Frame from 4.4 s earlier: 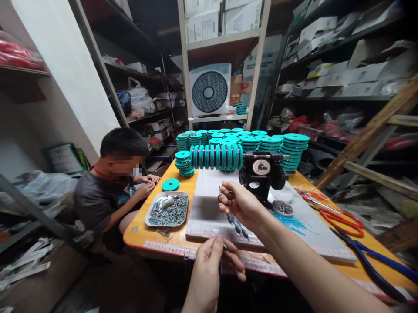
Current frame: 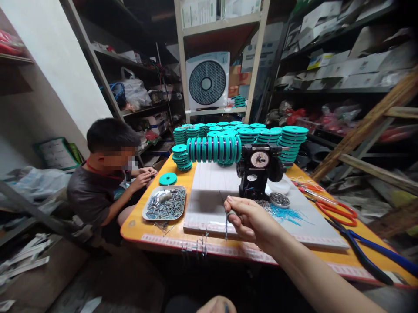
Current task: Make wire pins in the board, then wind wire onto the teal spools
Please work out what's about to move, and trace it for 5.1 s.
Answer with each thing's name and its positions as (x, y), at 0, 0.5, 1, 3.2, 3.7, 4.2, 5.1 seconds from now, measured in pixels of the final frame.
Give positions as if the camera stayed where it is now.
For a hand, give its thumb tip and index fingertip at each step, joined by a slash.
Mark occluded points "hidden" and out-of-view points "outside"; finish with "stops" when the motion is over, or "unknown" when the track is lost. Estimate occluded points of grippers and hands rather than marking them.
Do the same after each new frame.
small grey thread scissors: (230, 216) (231, 215) (232, 213) hidden (236, 250) (230, 195) (229, 196)
thin line with slim grey sinker: hidden hidden hidden (219, 294) (222, 256) (225, 226) (220, 277)
right hand: (226, 197)/(228, 209) (227, 197)/(229, 210) (224, 197)/(219, 211) (215, 279)/(219, 288) (225, 274)/(227, 283) (224, 179)/(222, 191) (223, 186)/(218, 195)

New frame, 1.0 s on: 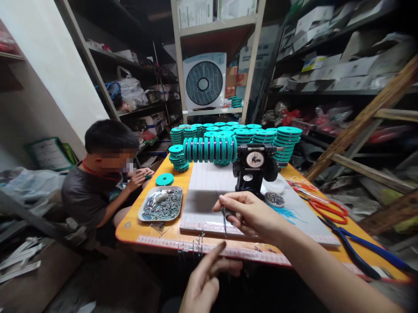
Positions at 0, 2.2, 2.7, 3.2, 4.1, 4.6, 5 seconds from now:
small grey thread scissors: (227, 213) hidden (231, 250) (225, 195) (225, 196) (219, 235) (219, 211)
thin line with slim grey sinker: hidden (214, 295) (218, 256) (221, 226) (216, 277) (213, 261) (215, 263)
right hand: (220, 197)/(215, 212) (210, 279)/(215, 288) (221, 275)/(223, 283) (220, 179)/(218, 192) (219, 186)/(213, 196) (219, 254)/(217, 260) (233, 230)/(241, 240)

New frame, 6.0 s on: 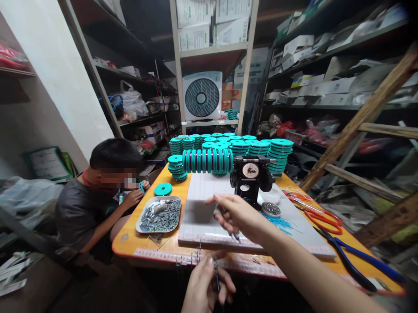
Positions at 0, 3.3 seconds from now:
small grey thread scissors: (218, 211) (229, 234)
right hand: (214, 196)/(208, 206) (222, 214)/(223, 231)

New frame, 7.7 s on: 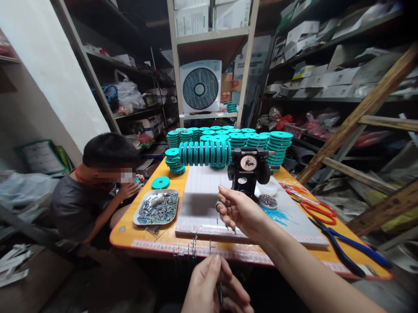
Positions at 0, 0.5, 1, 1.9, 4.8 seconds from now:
small grey thread scissors: (221, 206) (222, 206) (230, 198) (226, 199) (232, 227)
thin line with slim grey sinker: (220, 294) (217, 286) (221, 286) (227, 284) hidden
left hand: (223, 252)/(230, 274) (218, 264)/(223, 281) (220, 217)/(214, 201) (227, 254)/(235, 275) unknown
right hand: (218, 187)/(223, 201) (220, 186)/(225, 201) (221, 184)/(229, 197) (221, 181)/(228, 195) (230, 207)/(233, 223)

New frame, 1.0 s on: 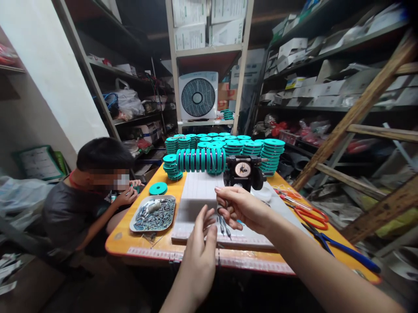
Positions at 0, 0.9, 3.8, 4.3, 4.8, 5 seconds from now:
small grey thread scissors: (223, 204) (220, 205) (226, 233) (227, 233) (230, 235) (231, 233)
left hand: (214, 223)/(209, 207) (221, 260)/(229, 282) unknown
right hand: (214, 191)/(223, 203) (216, 188)/(223, 202) (224, 213)/(227, 229) (226, 212)/(229, 228) (223, 212)/(224, 233) (223, 213)/(222, 232)

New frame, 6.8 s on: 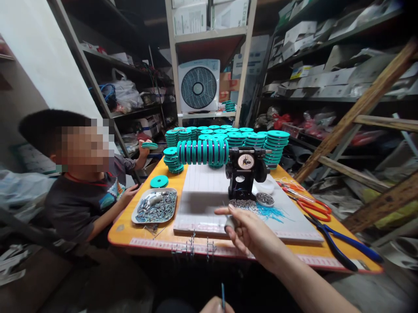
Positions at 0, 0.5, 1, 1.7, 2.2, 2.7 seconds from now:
small grey thread scissors: (230, 223) (233, 240) (236, 259) (224, 205) stops
thin line with slim grey sinker: hidden (221, 304) (222, 292) (224, 278) (223, 287) (222, 283)
right hand: (228, 205)/(217, 212) (218, 286)/(220, 296) (232, 286)/(227, 290) (225, 186)/(231, 201) stops

